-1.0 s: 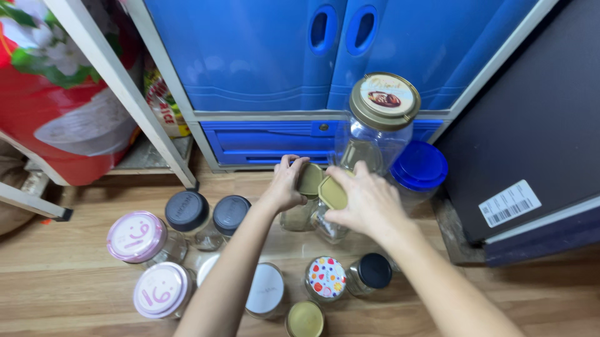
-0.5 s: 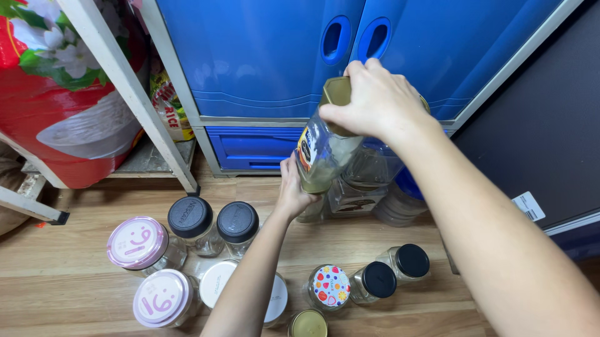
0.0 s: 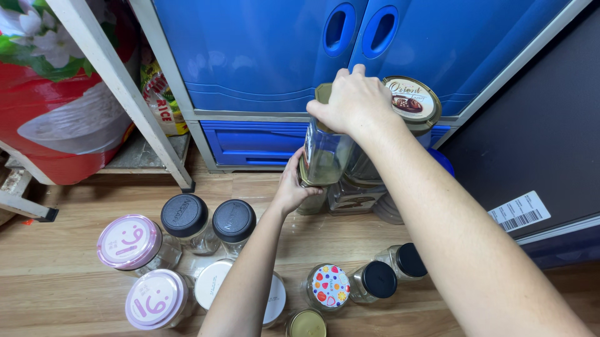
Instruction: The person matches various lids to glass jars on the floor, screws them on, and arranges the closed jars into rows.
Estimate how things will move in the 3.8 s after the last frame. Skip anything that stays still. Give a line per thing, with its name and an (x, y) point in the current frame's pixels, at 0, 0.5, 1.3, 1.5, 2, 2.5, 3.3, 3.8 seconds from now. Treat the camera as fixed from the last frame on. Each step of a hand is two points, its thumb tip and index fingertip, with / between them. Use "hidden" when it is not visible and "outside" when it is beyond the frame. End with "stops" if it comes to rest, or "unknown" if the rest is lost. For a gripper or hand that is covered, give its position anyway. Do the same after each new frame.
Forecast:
Nescafe jar with dark lid: (235, 227) (235, 227) (234, 229) (254, 210) (271, 184) (276, 188) (284, 187) (271, 188)
Nescafe jar with dark lid: (190, 224) (190, 224) (201, 224) (209, 219) (219, 192) (270, 120) (291, 121) (277, 123)
left hand: (324, 195)/(305, 145) (327, 199)/(282, 140) (200, 240)/(203, 193) (210, 233)/(205, 186) (227, 200)/(205, 155) (286, 123)/(243, 64) (310, 136)/(268, 81) (214, 160)/(196, 134)
right hand: (314, 107)/(350, 82) (376, 60)/(411, 30) (237, 251)/(232, 199) (255, 224)/(251, 176) (292, 193)/(270, 155) (289, 225)/(292, 192) (283, 220)/(266, 184) (278, 236)/(278, 217)

